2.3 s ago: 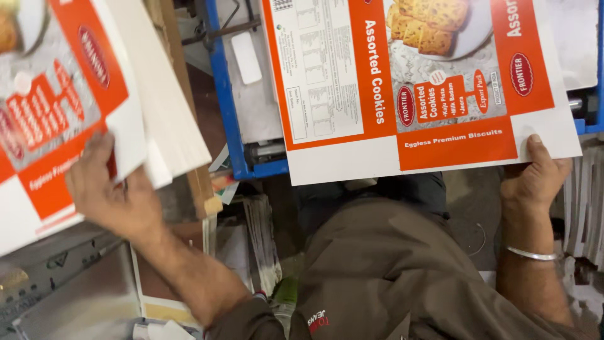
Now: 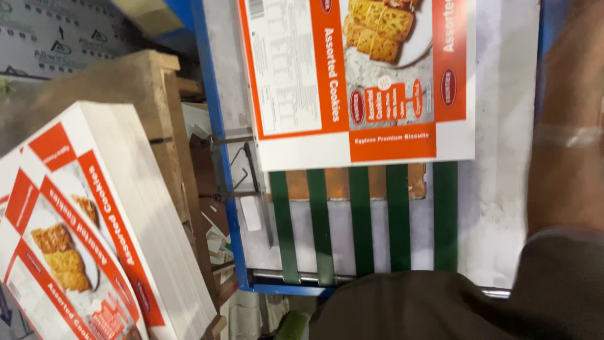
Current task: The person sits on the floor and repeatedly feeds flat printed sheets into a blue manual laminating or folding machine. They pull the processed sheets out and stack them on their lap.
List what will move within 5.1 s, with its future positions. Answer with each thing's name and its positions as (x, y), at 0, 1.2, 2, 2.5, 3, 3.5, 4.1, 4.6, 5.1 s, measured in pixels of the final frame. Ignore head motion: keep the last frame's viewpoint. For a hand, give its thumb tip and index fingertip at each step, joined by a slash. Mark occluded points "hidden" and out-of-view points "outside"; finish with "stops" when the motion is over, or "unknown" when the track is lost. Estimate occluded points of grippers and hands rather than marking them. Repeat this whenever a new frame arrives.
orange and white printed cookie box sheet: (61, 264) outside outside outside hidden hidden hidden hidden hidden
left hand: (180, 320)/(151, 310) outside outside outside outside outside outside outside outside
right hand: (521, 48)/(520, 40) (500, 292)/(526, 283) (436, 283)/(435, 271) outside (501, 305)/(520, 291) (483, 295)/(503, 282) (416, 280)/(413, 266) outside (473, 308)/(492, 290)

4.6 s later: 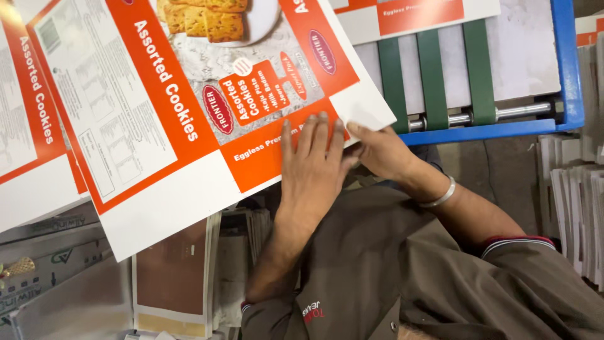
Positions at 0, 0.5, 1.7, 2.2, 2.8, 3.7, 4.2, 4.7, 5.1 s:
orange and white printed cookie box sheet: (198, 99) (356, 63) (384, 40) (384, 40) hidden hidden hidden hidden hidden
orange and white printed cookie box sheet: (28, 118) (28, 118) (64, 99) (149, 133) (371, 69) (390, 61) (387, 33) (387, 33) hidden
orange and white printed cookie box sheet: hidden hidden hidden (14, 152) (14, 152) (91, 103) (87, 96) (155, 102) (264, 101)
left hand: (344, 158)/(329, 123) (202, 144)/(175, 120) (183, 152)/(168, 127) (311, 143)/(302, 113) (207, 136)/(182, 114) (188, 140)/(183, 123) (197, 145)/(181, 125) (272, 131)/(261, 99) (290, 165)/(264, 131)
right hand: (356, 123)/(343, 106) (488, 70)/(501, 47) (446, 94)/(436, 93) (369, 127)/(352, 108) (505, 75)/(517, 50) (509, 95)/(519, 73) (457, 94)/(447, 90) (383, 119)/(365, 103) (425, 78)/(420, 56)

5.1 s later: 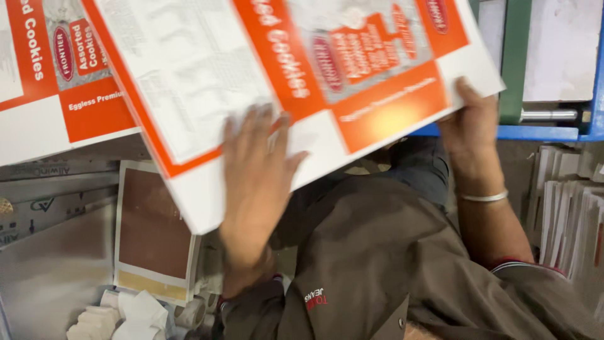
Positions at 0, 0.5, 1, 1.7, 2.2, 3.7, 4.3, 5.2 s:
orange and white printed cookie box sheet: (288, 80) (449, 65) (426, 77) outside outside hidden hidden hidden
orange and white printed cookie box sheet: (52, 76) (105, 60) (85, 58) (115, 5) hidden (422, 16) (385, 22) (385, 22)
orange and white printed cookie box sheet: hidden hidden (176, 88) (176, 88) (176, 88) (176, 88) (70, 71) (383, 32)
left hand: (306, 153)/(285, 113) (195, 109)/(191, 91) (149, 132)/(134, 105) (188, 119)/(166, 91) unknown
right hand: (460, 80)/(457, 55) (546, 114)/(567, 91) (525, 135)/(542, 114) (455, 115)/(445, 110) (398, 83)/(383, 72) (532, 112)/(549, 94) (486, 94)/(473, 91) (512, 65)/(520, 40)

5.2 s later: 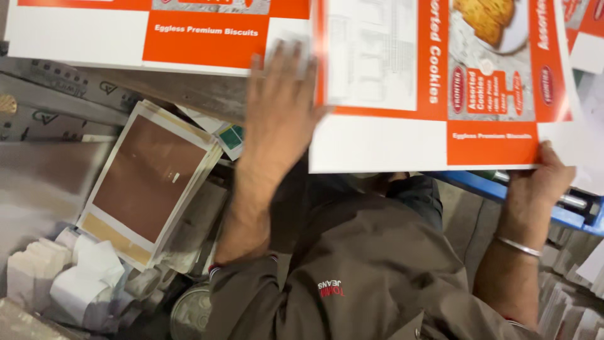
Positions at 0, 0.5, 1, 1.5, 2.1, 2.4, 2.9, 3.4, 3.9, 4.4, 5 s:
orange and white printed cookie box sheet: (439, 76) (489, 106) (481, 100) (493, 80) (493, 80) hidden hidden hidden hidden hidden hidden
orange and white printed cookie box sheet: (156, 28) outside outside outside (502, 80) (522, 95) (508, 104) (550, 87) outside outside hidden
orange and white printed cookie box sheet: hidden hidden hidden hidden outside outside outside outside outside (340, 44) (502, 101)
left hand: (329, 107)/(314, 62) (286, 68)/(283, 36) (291, 83)/(280, 54) (296, 85)/(304, 45) (347, 113)/(331, 57) (298, 70)/(281, 29) (291, 57)/(278, 41) (292, 63)/(275, 45) (250, 45)/(254, 10) (430, 168)/(433, 117) (280, 68)/(271, 25)
right hand: (548, 140)/(559, 122) (553, 203)/(574, 189) (546, 164)/(554, 155) (481, 154)/(466, 144) (549, 152)/(564, 132) (576, 172)/(597, 158) (545, 223)/(562, 210) (558, 180)/(571, 170) (496, 168)/(484, 161) (458, 147)/(443, 124) (585, 180)/(600, 166)

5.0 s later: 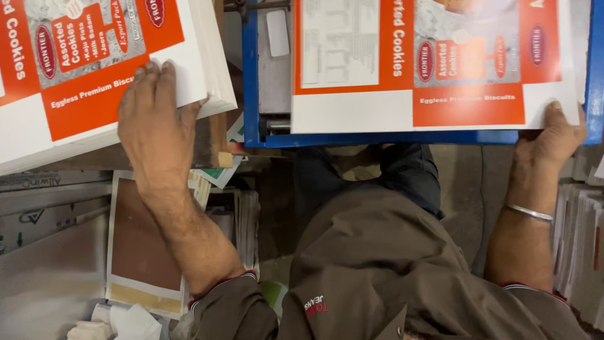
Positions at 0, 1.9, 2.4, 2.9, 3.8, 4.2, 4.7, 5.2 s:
orange and white printed cookie box sheet: (429, 57) outside outside outside hidden hidden hidden hidden
orange and white printed cookie box sheet: (85, 66) hidden hidden outside (408, 22) outside outside hidden
orange and white printed cookie box sheet: hidden hidden hidden hidden outside outside outside (289, 59)
right hand: (550, 103)/(562, 84) outside unknown

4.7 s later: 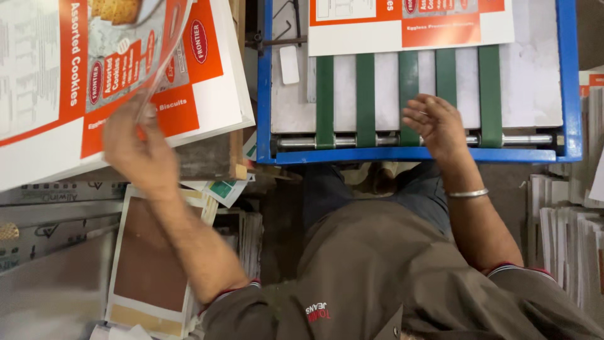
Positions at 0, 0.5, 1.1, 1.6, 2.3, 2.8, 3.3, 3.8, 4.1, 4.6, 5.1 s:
orange and white printed cookie box sheet: (80, 71) (327, 87) (427, 88) (416, 71) (429, 45) hidden hidden hidden hidden hidden hidden
orange and white printed cookie box sheet: (203, 76) (203, 76) (203, 76) (125, 77) (211, 82) (376, 87) (417, 97) (408, 69) (407, 45) (407, 45) hidden
orange and white printed cookie box sheet: hidden hidden hidden hidden (55, 123) (55, 123) (137, 78) (133, 77) (128, 83) (221, 102) (378, 85)
left hand: (162, 111)/(157, 95) (318, 150)/(294, 111) (219, 123)/(208, 97) (230, 125)/(214, 106) (297, 135)/(290, 102) (242, 137)/(219, 104) (210, 122)/(201, 101) (212, 120)/(198, 104) (201, 129)/(191, 109) (357, 152)/(355, 116) (227, 124)/(189, 95)
right hand: (430, 98)/(418, 94) (452, 86)/(457, 58) (525, 134)/(539, 116) (492, 85)/(492, 81) (387, 126)/(370, 110) (493, 102)/(504, 84) (509, 155)/(526, 137) (484, 108)/(487, 99) (434, 127)/(425, 124) (374, 139)/(360, 115) (506, 99)/(520, 79)

